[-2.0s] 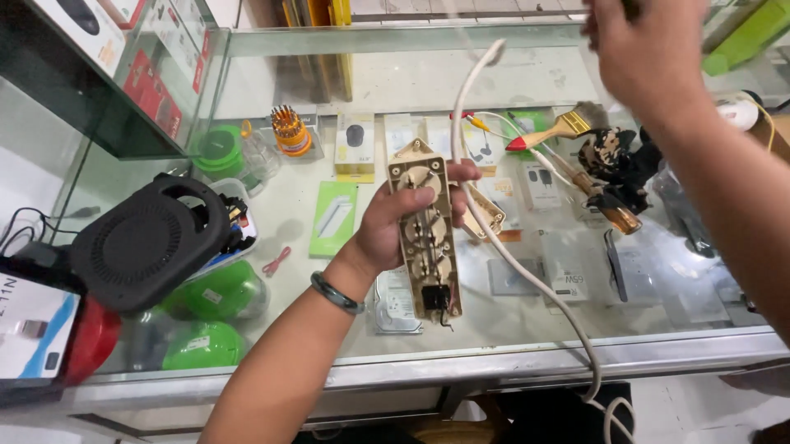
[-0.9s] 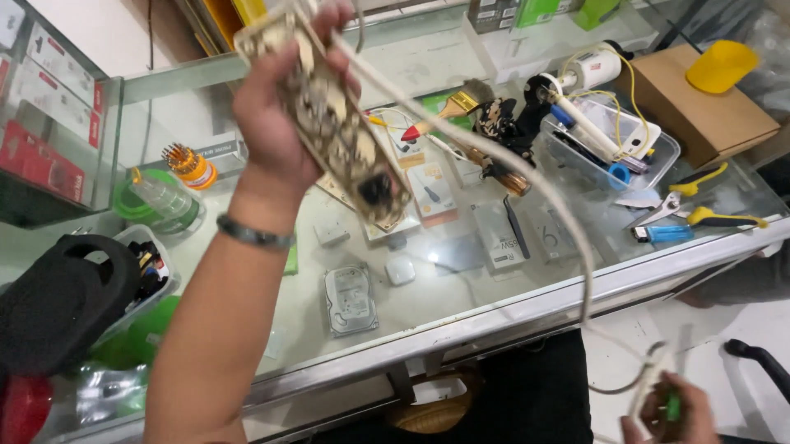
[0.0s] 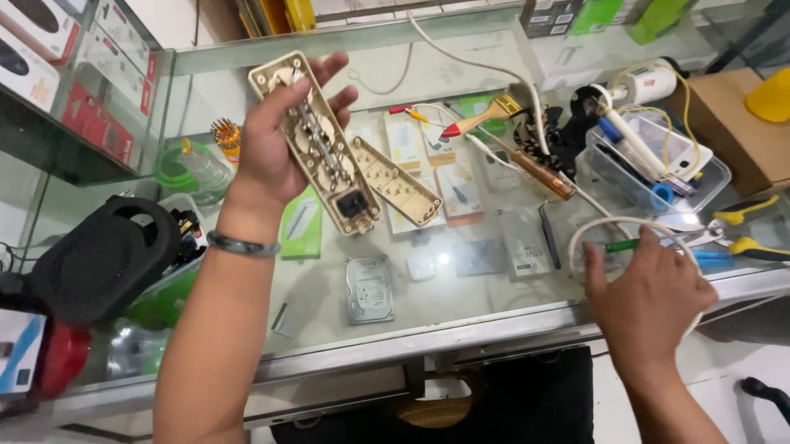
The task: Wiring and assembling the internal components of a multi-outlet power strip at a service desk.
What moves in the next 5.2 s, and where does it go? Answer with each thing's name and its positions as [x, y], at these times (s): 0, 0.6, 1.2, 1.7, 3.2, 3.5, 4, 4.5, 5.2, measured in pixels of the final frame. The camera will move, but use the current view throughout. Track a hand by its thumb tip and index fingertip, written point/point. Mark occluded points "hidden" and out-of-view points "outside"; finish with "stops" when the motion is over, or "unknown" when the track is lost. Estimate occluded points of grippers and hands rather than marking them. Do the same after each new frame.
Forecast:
beige power strip body with metal contacts: [316, 143] [340, 214] [364, 207] [388, 221] [343, 195] [342, 195] [344, 192] [346, 187] [353, 182]
white power cord: [570, 184] [559, 151] stops
small green-handled screwdriver: [630, 244] [412, 106] [401, 128] [392, 153] [414, 159] [404, 156] stops
left hand: [307, 80]/[322, 68] [269, 146]/[350, 153] [303, 161]/[346, 146] [344, 178]/[369, 166] [326, 168]/[305, 145] [326, 169]/[306, 145] [330, 167]/[306, 147] [327, 163]/[303, 147] [322, 157]/[307, 127]
right hand: [591, 244]/[644, 232] [439, 134]/[426, 112] [431, 169]/[417, 165] [396, 211]/[402, 201] [433, 171]/[433, 169] [423, 188]/[417, 185] [396, 241]/[399, 236] [412, 219]/[414, 223] [416, 214]/[415, 215]

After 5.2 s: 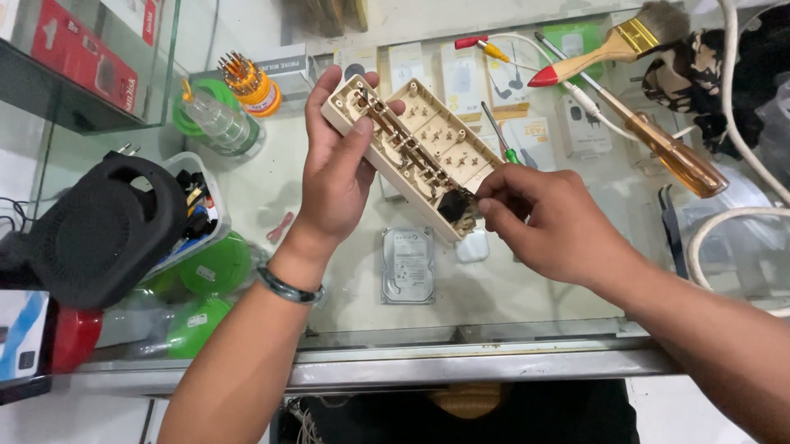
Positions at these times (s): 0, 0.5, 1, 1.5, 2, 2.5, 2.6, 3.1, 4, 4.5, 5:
beige power strip body with metal contacts: [401, 158] [370, 169] [455, 153] [546, 86] [543, 82] [523, 88] [517, 89] [553, 71] [516, 114] [512, 105] [497, 112]
left hand: [360, 122]/[340, 74] [298, 106]/[353, 71] [368, 139]/[391, 93] [474, 212]/[467, 184] [462, 196]/[469, 190] [467, 194]/[465, 190] [467, 194]/[465, 190] [469, 209]/[478, 177] [490, 219]/[494, 204] [494, 212]/[494, 196] [485, 210]/[488, 183]
right hand: [487, 207]/[484, 208] [466, 235]/[448, 211] [507, 211]/[478, 151] [552, 196]/[564, 113] [546, 188]/[555, 107] [522, 199]/[552, 108] [523, 199]/[548, 109] [567, 154]/[552, 99] [583, 146]/[528, 126] [564, 152]/[526, 123] [550, 162]/[515, 125]

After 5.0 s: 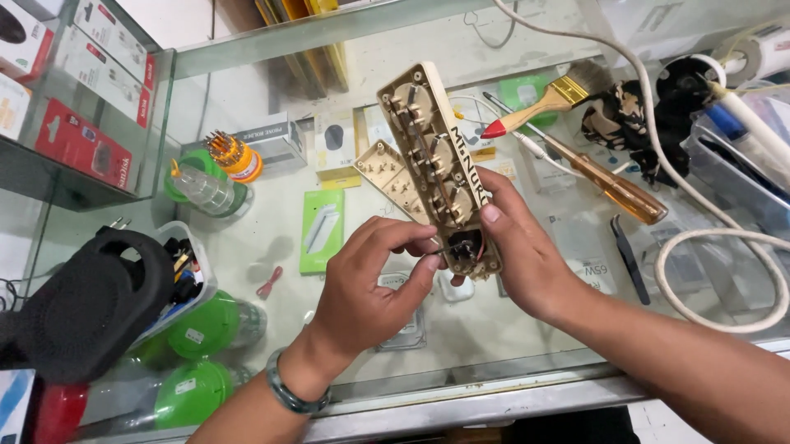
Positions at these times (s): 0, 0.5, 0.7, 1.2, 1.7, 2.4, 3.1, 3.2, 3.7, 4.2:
beige power strip body with metal contacts: [441, 170] [462, 160] [456, 168] [451, 176] [453, 166] [467, 159] [455, 164] [450, 162] [461, 169] [465, 152]
left hand: [434, 259]/[432, 235] [439, 259]/[439, 241] [428, 252]/[431, 239] [423, 241]/[415, 234] [429, 249]/[413, 245] [425, 263]/[413, 260] [441, 288]/[416, 249] [436, 281]/[403, 234] [420, 254]/[382, 197] [434, 258]/[436, 249]
right hand: [489, 210]/[462, 178] [493, 210]/[493, 161] [484, 217]/[481, 162] [486, 220]/[474, 170] [485, 209]/[481, 163] [494, 219]/[494, 156] [473, 259]/[469, 174] [473, 258]/[465, 176] [472, 262]/[452, 217] [492, 215]/[464, 163]

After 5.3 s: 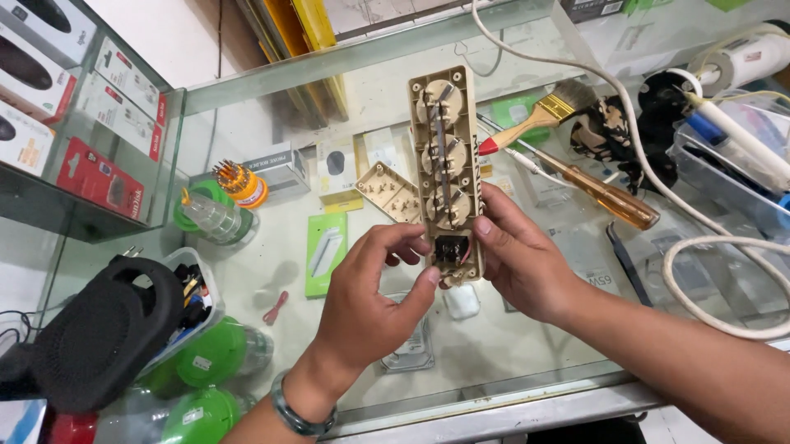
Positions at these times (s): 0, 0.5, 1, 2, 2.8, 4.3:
beige power strip body with metal contacts: [446, 176] [450, 173] [431, 190] [467, 187] [493, 184] [430, 196]
left hand: [432, 268]/[422, 231] [442, 276]/[434, 239] [440, 280]/[434, 259] [405, 267]/[425, 273] [444, 323]/[436, 299] [416, 270]/[417, 251]
right hand: [479, 222]/[452, 182] [482, 208]/[456, 179] [471, 230]/[440, 195] [482, 280]/[465, 218] [492, 285]/[484, 233] [469, 245]/[439, 199]

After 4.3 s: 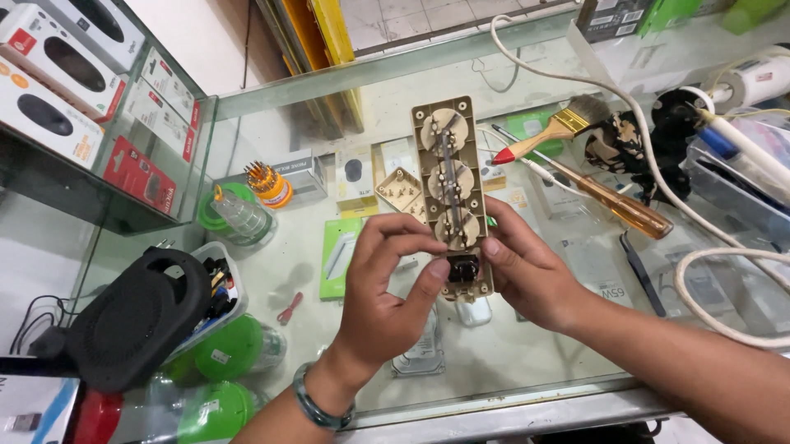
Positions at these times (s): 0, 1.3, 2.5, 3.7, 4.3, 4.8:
beige power strip body with metal contacts: [452, 197] [383, 236] [389, 241] [385, 229] stops
left hand: [439, 262]/[441, 245] [345, 221]/[423, 212] [341, 244]/[455, 236] [347, 238]/[412, 208] [342, 235]/[405, 204] [347, 231]/[386, 197]
right hand: [488, 243]/[459, 201] [463, 302]/[439, 298] [471, 346]/[437, 334] [463, 292]/[441, 275] [456, 301]/[431, 279] [458, 297]/[434, 274]

